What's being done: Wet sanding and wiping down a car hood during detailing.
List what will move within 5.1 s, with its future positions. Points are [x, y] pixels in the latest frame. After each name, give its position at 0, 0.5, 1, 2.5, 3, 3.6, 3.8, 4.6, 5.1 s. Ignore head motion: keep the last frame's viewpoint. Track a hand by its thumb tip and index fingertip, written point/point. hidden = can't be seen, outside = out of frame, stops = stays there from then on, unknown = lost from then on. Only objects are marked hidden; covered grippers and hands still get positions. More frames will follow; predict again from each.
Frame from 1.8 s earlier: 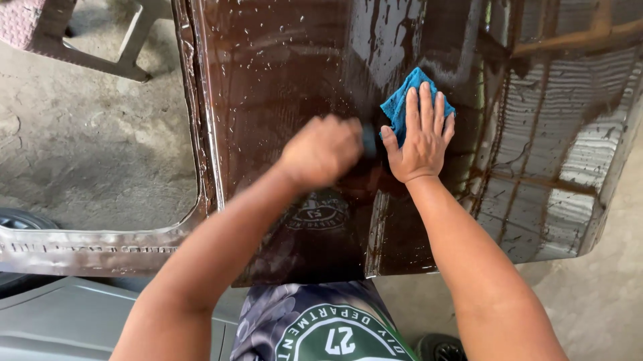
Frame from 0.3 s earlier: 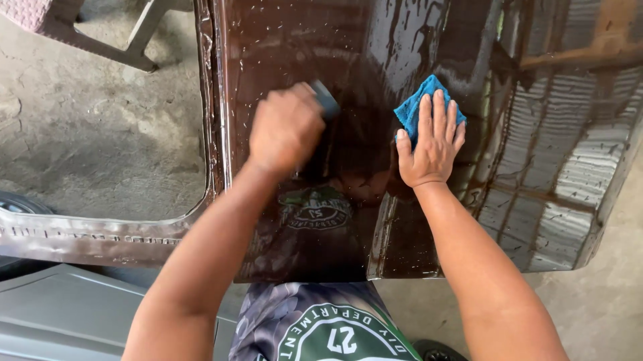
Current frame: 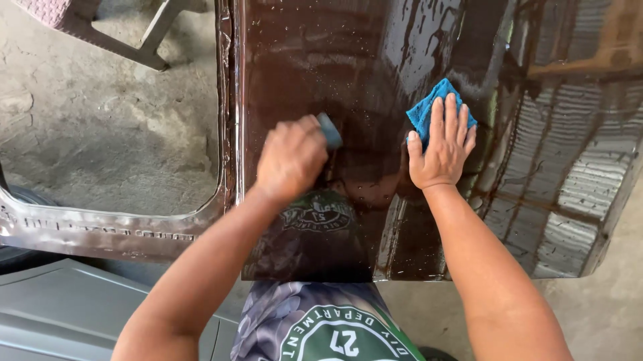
blue microfiber cloth: [440, 111] [443, 114] [443, 112] [335, 82] [265, 171] [297, 244] [339, 248] [394, 251] [330, 233]
small blue-grey sanding block: [327, 132] [319, 161] [307, 172] [264, 246] [217, 249] [259, 258] [277, 275] [277, 278] [243, 258]
left hand: [320, 150]/[321, 137] [313, 178]/[313, 163] [301, 188]/[302, 174] [266, 264]/[261, 249] [226, 261]/[213, 250] [268, 268]/[257, 258] [285, 282]/[274, 273] [284, 288]/[273, 276] [249, 270]/[239, 255]
right hand: [413, 133]/[440, 100] [414, 134]/[442, 101] [412, 132]/[440, 100] [311, 119]/[314, 73] [234, 216]/[223, 183] [290, 290]/[273, 268] [330, 286]/[315, 267] [403, 278]/[398, 257] [372, 241]/[392, 223]

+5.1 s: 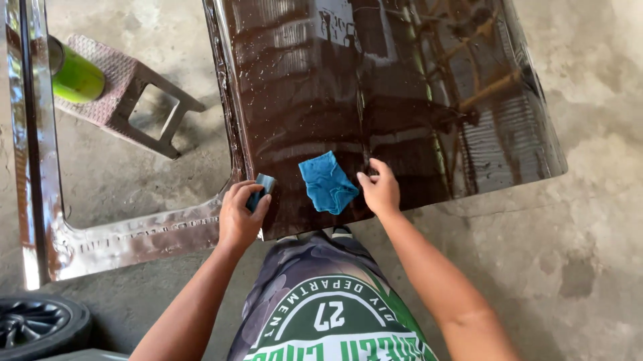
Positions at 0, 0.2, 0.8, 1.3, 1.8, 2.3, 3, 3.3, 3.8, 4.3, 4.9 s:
blue microfiber cloth: [328, 183] [325, 183] [285, 205] [313, 135] [374, 63] stops
small blue-grey sanding block: [261, 189] [260, 192] [251, 199] [276, 174] [295, 117] [264, 91] [332, 100] [318, 84] [312, 75] [301, 77] [272, 94]
left hand: [267, 198]/[258, 188] [264, 201]/[256, 192] [257, 210]/[249, 201] [283, 180]/[273, 173] [297, 129]/[293, 114] [281, 106]/[275, 94] [327, 115]/[327, 107] [320, 98]/[319, 88] [315, 92]/[312, 73] [307, 91]/[302, 77] [279, 104]/[272, 94]
right hand: [360, 175]/[371, 161] [341, 201]/[345, 176] [276, 234]/[263, 209] [313, 152]/[301, 128] [359, 72]/[365, 50] stops

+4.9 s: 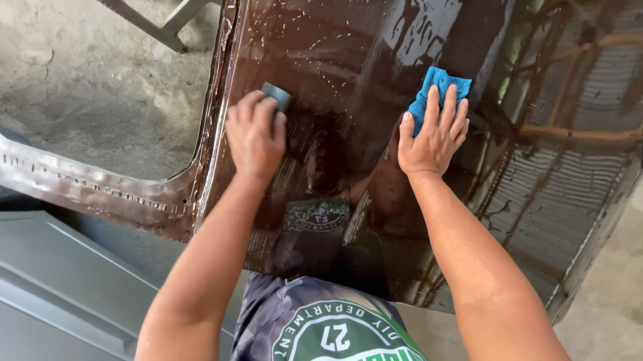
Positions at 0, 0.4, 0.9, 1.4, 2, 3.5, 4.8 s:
blue microfiber cloth: [439, 97] [438, 97] [437, 99] [439, 97] [437, 96] [227, 169] [386, 207]
small blue-grey sanding block: [274, 99] [294, 126] [328, 187] [301, 146] [252, 123] [235, 242] [240, 182]
left hand: [279, 115]/[272, 101] [294, 143]/[294, 130] [321, 201]/[322, 186] [302, 164]/[298, 150] [260, 138]/[248, 124] [228, 259]/[229, 243] [240, 199]/[238, 182]
right hand: [408, 118]/[434, 92] [407, 119]/[433, 92] [407, 117]/[434, 89] [408, 118]/[435, 89] [407, 117]/[434, 89] [219, 201]/[208, 171] [359, 216]/[385, 198]

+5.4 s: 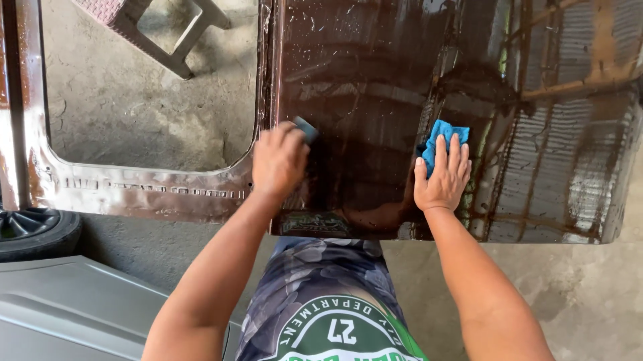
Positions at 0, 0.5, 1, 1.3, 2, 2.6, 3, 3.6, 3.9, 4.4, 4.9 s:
blue microfiber cloth: [444, 145] [446, 147] [444, 145] [446, 150] [447, 143] [381, 70] [327, 10] [296, 129] [199, 187] [135, 185] [135, 185]
small blue-grey sanding block: [303, 130] [335, 143] [356, 165] [348, 173] [372, 194] [350, 154] [324, 176] [205, 206] [141, 232] [105, 238] [95, 238]
left hand: [313, 156]/[312, 140] [331, 157]/[332, 148] [350, 185]/[354, 171] [344, 190]/[346, 176] [357, 204]/[365, 190] [348, 174]/[347, 156] [327, 193]/[322, 179] [217, 212]/[204, 204] [150, 233]/[138, 228] [113, 238]/[104, 234] [103, 240]/[93, 237]
right hand: [419, 160]/[441, 136] [420, 161]/[442, 138] [420, 162]/[440, 139] [420, 161]/[442, 138] [420, 159]/[441, 137] [365, 111]/[362, 75] [311, 47]/[307, 6] [303, 142]/[294, 130] [201, 205]/[195, 182] [145, 227]/[128, 191] [143, 226]/[120, 204]

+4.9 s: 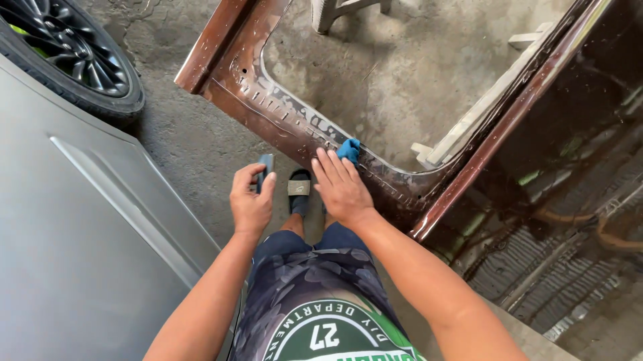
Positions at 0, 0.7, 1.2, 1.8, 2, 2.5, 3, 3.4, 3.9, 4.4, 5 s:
blue microfiber cloth: [349, 151] [438, 183] [440, 182] [440, 186] [440, 186] [438, 186] [430, 181] [336, 168] [319, 141] [278, 122] [411, 184]
small blue-grey sanding block: [264, 169] [365, 191] [391, 211] [375, 198] [330, 167] [291, 142] [315, 153] [300, 151] [233, 110] [237, 108] [331, 165]
left hand: [271, 175]/[262, 167] [351, 206]/[360, 193] [374, 225]/[385, 212] [363, 213]/[367, 202] [333, 180]/[330, 169] [303, 158]/[301, 147] [305, 169]/[310, 154] [298, 168]/[298, 152] [239, 125]/[233, 109] [241, 123]/[234, 107] [318, 179]/[324, 166]
right hand: [318, 185]/[318, 156] [423, 204]/[426, 185] [422, 202]/[423, 184] [421, 204]/[421, 188] [420, 204]/[420, 189] [423, 203]/[424, 186] [426, 191]/[431, 178] [354, 165]/[360, 148] [310, 158]/[323, 129] [287, 139]/[275, 117] [407, 198]/[416, 178]

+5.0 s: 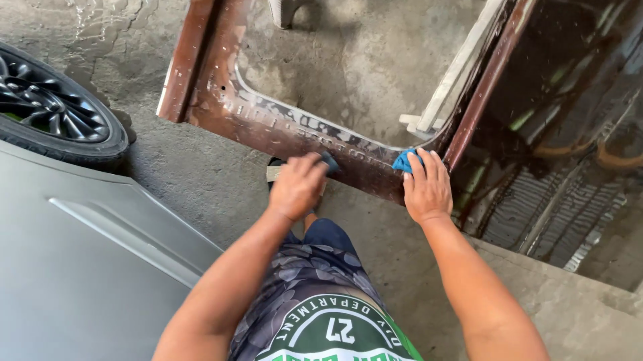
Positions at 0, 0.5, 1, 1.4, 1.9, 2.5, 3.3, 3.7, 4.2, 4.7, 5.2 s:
small blue-grey sanding block: [328, 162] [363, 186] [364, 179] [302, 152] [341, 165] [366, 178] [325, 161] [333, 164] [362, 178] [374, 185] [359, 181]
left hand: [318, 179]/[321, 165] [358, 201]/[362, 187] [363, 195]/[362, 179] [312, 163]/[304, 151] [341, 178]/[339, 164] [361, 194]/[362, 179] [326, 174]/[322, 162] [331, 181]/[331, 166] [358, 192]/[360, 179] [370, 202]/[373, 191] [353, 195]/[354, 180]

